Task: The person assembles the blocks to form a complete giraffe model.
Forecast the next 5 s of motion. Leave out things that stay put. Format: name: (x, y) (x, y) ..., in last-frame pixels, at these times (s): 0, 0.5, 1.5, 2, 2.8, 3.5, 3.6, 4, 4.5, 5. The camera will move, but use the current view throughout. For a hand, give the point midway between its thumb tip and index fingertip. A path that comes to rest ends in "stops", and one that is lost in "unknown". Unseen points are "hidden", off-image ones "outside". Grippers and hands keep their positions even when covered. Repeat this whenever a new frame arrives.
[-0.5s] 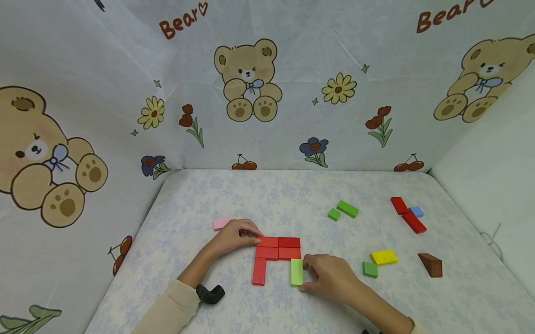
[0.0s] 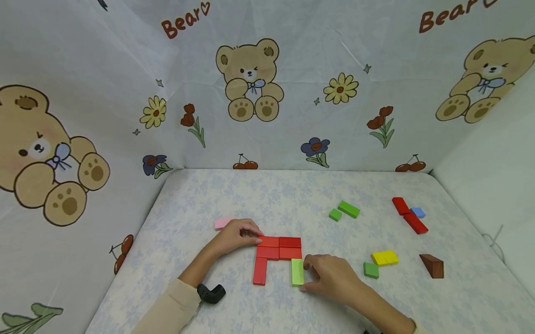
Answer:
pale green square block: (371, 270) (371, 271) (371, 272) (352, 267) (286, 291) (268, 294) (268, 294) (267, 294) (260, 291) (259, 290)
right hand: (306, 284) (325, 274) (375, 277) (356, 272) (291, 295) (272, 298) (272, 298) (276, 301) (270, 298) (268, 297)

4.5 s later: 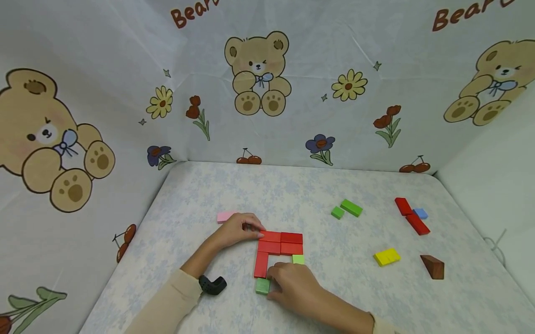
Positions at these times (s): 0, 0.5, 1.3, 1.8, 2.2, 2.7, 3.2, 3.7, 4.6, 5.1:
bright green square block: (338, 212) (338, 212) (338, 212) (338, 212) (338, 212) (338, 212) (335, 215) (319, 217) (319, 275) (314, 288)
right hand: (271, 293) (270, 292) (277, 274) (324, 210) (341, 204) (342, 213) (338, 218) (322, 222) (322, 281) (318, 294)

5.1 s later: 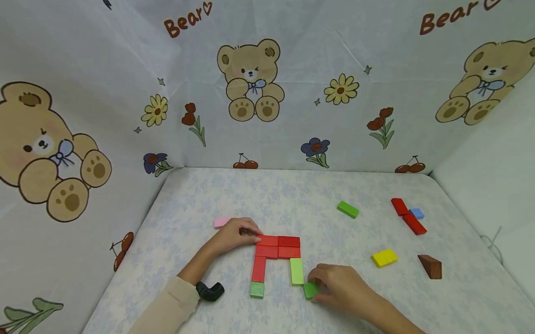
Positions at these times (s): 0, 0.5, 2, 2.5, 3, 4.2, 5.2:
bright green square block: (311, 290) (304, 293) (297, 291) stops
yellow rectangular block: (385, 258) (385, 258) (385, 258) (385, 258) (381, 255) (363, 249) (310, 239)
right hand: (315, 297) (313, 300) (314, 285) (367, 260) (389, 268) (369, 256) (314, 242)

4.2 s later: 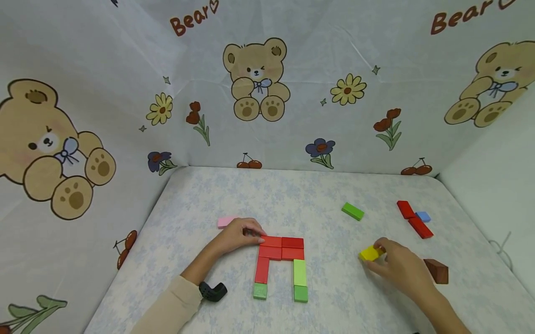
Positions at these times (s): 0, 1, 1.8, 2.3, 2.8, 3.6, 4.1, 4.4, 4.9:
yellow rectangular block: (370, 253) (315, 242) stops
green rectangular block: (353, 212) (353, 212) (353, 212) (353, 212) (350, 214) (342, 218) (324, 220) (321, 221) (319, 222)
right hand: (374, 260) (318, 244) (316, 244) (352, 205) (357, 213) (347, 220) (329, 223) (326, 223) (324, 219)

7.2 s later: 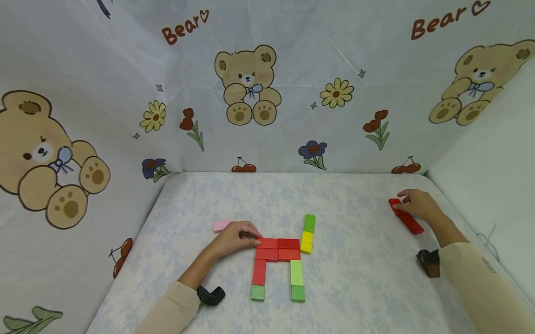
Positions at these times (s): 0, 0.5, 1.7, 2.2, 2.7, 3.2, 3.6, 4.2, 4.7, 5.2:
red rectangular block: (396, 206) (395, 205) (344, 200) (324, 206) (323, 208) (318, 206) (314, 206) stops
right hand: (401, 203) (401, 204) (346, 198) (325, 205) (328, 205) (324, 203) (320, 203) (317, 205) (318, 205) (355, 197)

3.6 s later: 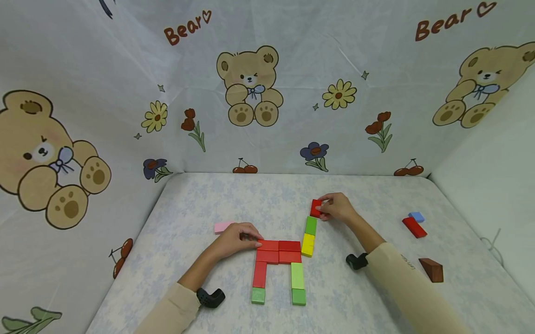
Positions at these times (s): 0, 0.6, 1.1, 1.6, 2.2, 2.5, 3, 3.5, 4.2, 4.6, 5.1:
red rectangular block: (415, 227) (415, 227) (415, 227) (415, 227) (412, 226) (412, 226) (409, 227) (386, 214) (341, 196) (329, 193) (326, 194)
right hand: (321, 205) (319, 207) (319, 207) (357, 199) (422, 228) (422, 231) (416, 230) (393, 219) (348, 200) (336, 196) (331, 196)

